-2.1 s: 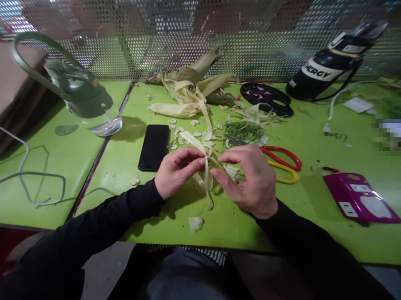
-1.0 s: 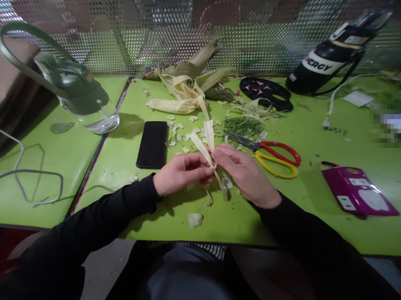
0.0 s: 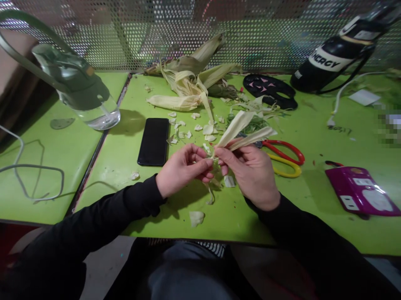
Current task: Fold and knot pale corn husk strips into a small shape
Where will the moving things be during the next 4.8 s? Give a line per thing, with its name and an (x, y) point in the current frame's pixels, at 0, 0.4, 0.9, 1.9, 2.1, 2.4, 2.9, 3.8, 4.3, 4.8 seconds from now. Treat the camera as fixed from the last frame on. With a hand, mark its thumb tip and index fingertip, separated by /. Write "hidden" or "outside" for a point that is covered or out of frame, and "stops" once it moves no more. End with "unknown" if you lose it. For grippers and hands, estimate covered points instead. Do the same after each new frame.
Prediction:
knotted pale corn husk strips: (214, 156) (212, 157) (218, 158) (201, 149) (197, 148) (202, 156) (205, 156) (207, 152) (205, 150) (207, 156)
left hand: (213, 160)/(206, 158) (212, 158)/(211, 163) (219, 160)/(213, 166) (200, 142)/(198, 144) (198, 142)/(196, 145) (207, 149)/(203, 145) (205, 157)/(203, 148) (206, 155)/(204, 148) (204, 151)/(203, 147) (209, 162)/(204, 162)
right hand: (213, 150)/(215, 152) (210, 152)/(213, 153) (217, 147)/(219, 151) (207, 157)/(211, 145) (203, 168)/(193, 165) (204, 167)/(201, 166) (212, 150)/(211, 153) (210, 151)/(211, 152) (208, 153)/(210, 154) (211, 155)/(210, 155)

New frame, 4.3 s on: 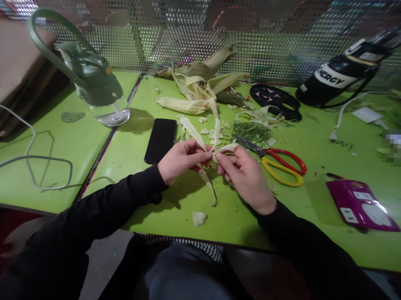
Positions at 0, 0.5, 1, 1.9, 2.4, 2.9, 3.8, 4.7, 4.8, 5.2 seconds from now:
knotted pale corn husk strips: (212, 153) (214, 158) (213, 156) (212, 163) (211, 166) (212, 160) (206, 163) (219, 155) (221, 156) (217, 163)
left hand: (211, 154)/(210, 150) (215, 165)/(210, 164) (214, 160)/(210, 161) (211, 168)/(207, 170) (213, 176)/(209, 177) (222, 178)/(218, 178) (214, 170)/(215, 170) (227, 169)/(216, 168) (229, 167)/(216, 168) (222, 164)/(212, 166)
right hand: (215, 156)/(216, 158) (218, 158)/(217, 158) (222, 160)/(224, 152) (216, 165)/(219, 166) (215, 171)/(215, 173) (211, 164)/(222, 153) (210, 165)/(212, 158) (218, 156)/(210, 154) (218, 155)/(211, 151) (224, 155)/(208, 153)

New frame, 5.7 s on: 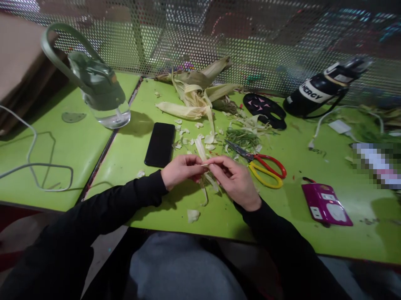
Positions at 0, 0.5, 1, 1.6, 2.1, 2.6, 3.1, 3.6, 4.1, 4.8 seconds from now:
knotted pale corn husk strips: (205, 164) (204, 162) (206, 165) (208, 164) (208, 164) (210, 166) (213, 157) (214, 160) (211, 164) (214, 162)
left hand: (209, 168)/(205, 170) (207, 165)/(205, 167) (204, 168)/(208, 164) (205, 167)/(209, 162) (206, 169)/(209, 163) (211, 170)/(210, 163) (207, 157)/(203, 151) (208, 164)/(206, 156) (204, 163)/(206, 163) (209, 170)/(207, 164)
right hand: (209, 165)/(204, 163) (208, 167)/(203, 161) (208, 165)/(210, 168) (211, 164)/(210, 166) (210, 165)/(209, 167) (211, 165)/(212, 166) (212, 162)/(220, 156) (217, 160)/(211, 159) (215, 160)/(208, 159) (218, 155)/(216, 157)

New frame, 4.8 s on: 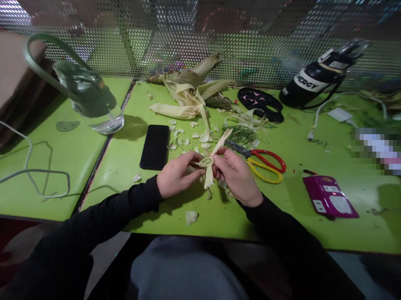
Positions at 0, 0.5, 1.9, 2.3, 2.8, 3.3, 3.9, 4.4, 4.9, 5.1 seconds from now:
left hand: (204, 170)/(202, 164) (203, 161)/(201, 167) (205, 168)/(204, 161) (202, 164)/(200, 165) (209, 165)/(207, 168) (201, 156)/(194, 172) (197, 150)/(203, 161) (202, 155)/(211, 150) (196, 169)/(212, 158) (198, 172)/(212, 158)
right hand: (212, 154)/(210, 156) (209, 157)/(204, 151) (206, 165)/(209, 163) (206, 166)/(204, 168) (206, 159)/(204, 160) (209, 159)/(209, 161) (205, 163)/(206, 158) (198, 171)/(198, 169) (203, 163)/(207, 163) (206, 161)/(210, 162)

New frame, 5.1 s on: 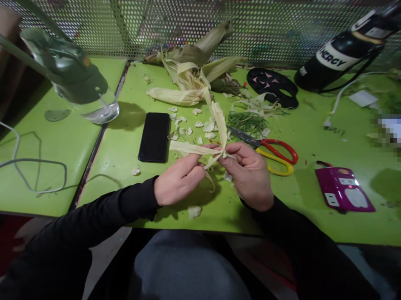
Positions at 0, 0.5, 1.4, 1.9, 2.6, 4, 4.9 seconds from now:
knotted pale corn husk strips: (222, 152) (209, 155) (207, 154) (206, 157) (209, 157) (211, 160) (204, 155)
left hand: (203, 165)/(218, 149) (212, 159)/(214, 155) (204, 156)/(208, 150) (205, 155)/(202, 156) (207, 157)/(205, 161) (212, 163)/(210, 167) (204, 151)/(200, 155)
right hand: (213, 153)/(216, 154) (220, 148)/(215, 150) (210, 154)/(213, 154) (205, 160)/(207, 162) (209, 159)/(211, 160) (211, 152)/(212, 155) (205, 159)/(206, 162)

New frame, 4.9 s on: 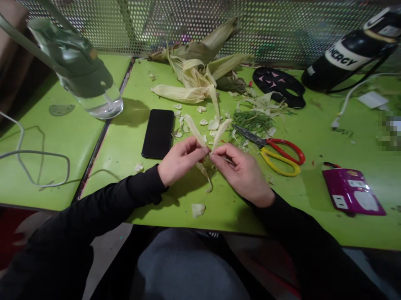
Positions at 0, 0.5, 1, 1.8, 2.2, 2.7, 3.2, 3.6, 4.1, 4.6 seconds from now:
knotted pale corn husk strips: (210, 152) (211, 155) (211, 151) (219, 160) (220, 159) (217, 161) (214, 149) (212, 151) (219, 158) (216, 148)
left hand: (210, 148)/(206, 152) (214, 150)/(203, 155) (211, 155)/(208, 153) (220, 167)/(215, 175) (220, 165)/(216, 169) (215, 169)/(215, 170) (211, 152)/(215, 150) (217, 152)/(213, 150) (224, 162)/(221, 161) (215, 153)/(220, 147)
right hand: (210, 156)/(211, 159) (211, 159)/(215, 165) (213, 154)/(214, 161) (219, 147)/(218, 152) (219, 151)/(219, 153) (215, 154)/(220, 158) (221, 143)/(219, 148) (217, 147)/(218, 148) (217, 147)/(213, 154) (228, 144)/(224, 134)

